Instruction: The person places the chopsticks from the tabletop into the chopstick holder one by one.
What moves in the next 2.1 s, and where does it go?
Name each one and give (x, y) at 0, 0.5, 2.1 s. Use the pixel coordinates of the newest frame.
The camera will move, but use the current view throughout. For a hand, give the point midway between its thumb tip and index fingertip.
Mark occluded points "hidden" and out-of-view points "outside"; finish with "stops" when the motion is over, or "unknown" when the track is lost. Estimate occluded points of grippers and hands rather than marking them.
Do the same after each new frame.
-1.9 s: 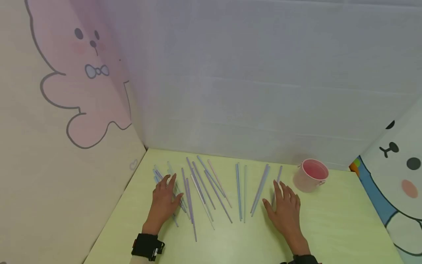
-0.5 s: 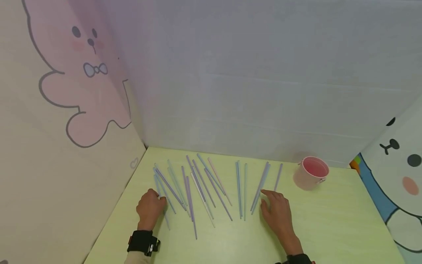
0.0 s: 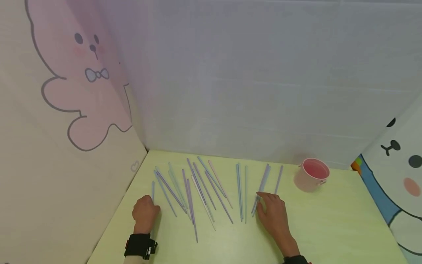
left hand: (151, 208) (160, 205) unknown
right hand: (257, 198) (249, 198) unknown

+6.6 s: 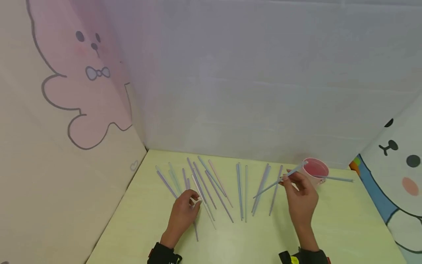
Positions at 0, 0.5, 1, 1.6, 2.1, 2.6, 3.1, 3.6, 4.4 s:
blue chopstick: (280, 180) (331, 172) (356, 170) (363, 174) (357, 174) (348, 174) (339, 174) (333, 178) (333, 178)
purple chopstick: (171, 191) (171, 191) (171, 191) (173, 192) (172, 192) (168, 193) (163, 197) (160, 196) (200, 184)
left hand: (199, 201) (168, 193) (168, 192) (170, 195) (169, 194) (165, 196) (162, 197) (160, 197) (197, 192)
right hand: (285, 177) (338, 168) (362, 167) (372, 171) (364, 170) unknown

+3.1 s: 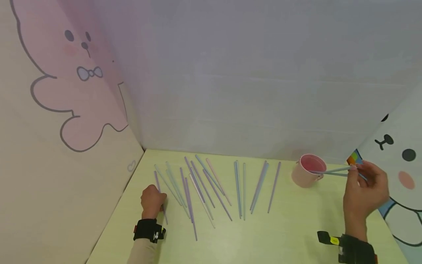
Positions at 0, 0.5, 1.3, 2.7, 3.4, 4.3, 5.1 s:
purple chopstick: (161, 197) (158, 196) (198, 183) (235, 190) (276, 173) (345, 162) (350, 165)
left hand: (160, 197) (157, 198) (195, 191) (231, 200) (207, 200) (169, 189) (170, 189)
right hand: (359, 163) (358, 165) (278, 174) (238, 184) (287, 164) (353, 158) (361, 161)

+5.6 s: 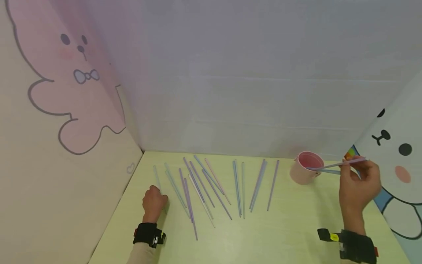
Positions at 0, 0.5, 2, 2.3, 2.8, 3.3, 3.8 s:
purple chopstick: (338, 164) (325, 171) stops
pale green chopstick: (159, 188) (160, 190) (214, 182) (225, 186) (232, 192) (236, 192) (261, 180)
left hand: (159, 197) (159, 199) (208, 197) (217, 199) (222, 202) (223, 203) (206, 198)
right hand: (350, 157) (349, 159) (250, 184) (245, 180) (241, 183) (245, 184) (273, 174)

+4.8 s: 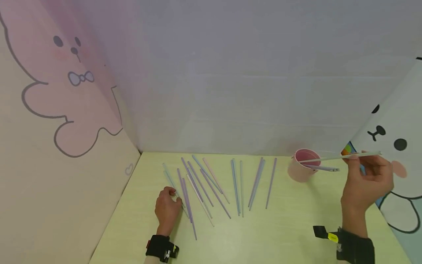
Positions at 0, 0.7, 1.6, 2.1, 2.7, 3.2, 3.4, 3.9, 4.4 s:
pale green chopstick: (340, 158) hidden (322, 168) stops
pale green chopstick: (176, 194) (167, 196) (166, 199) (177, 192) (197, 189) (215, 190) (222, 191) (231, 197) (244, 191)
left hand: (176, 196) (168, 199) (166, 203) (175, 198) (194, 197) (211, 199) (216, 200) (224, 205) (214, 203)

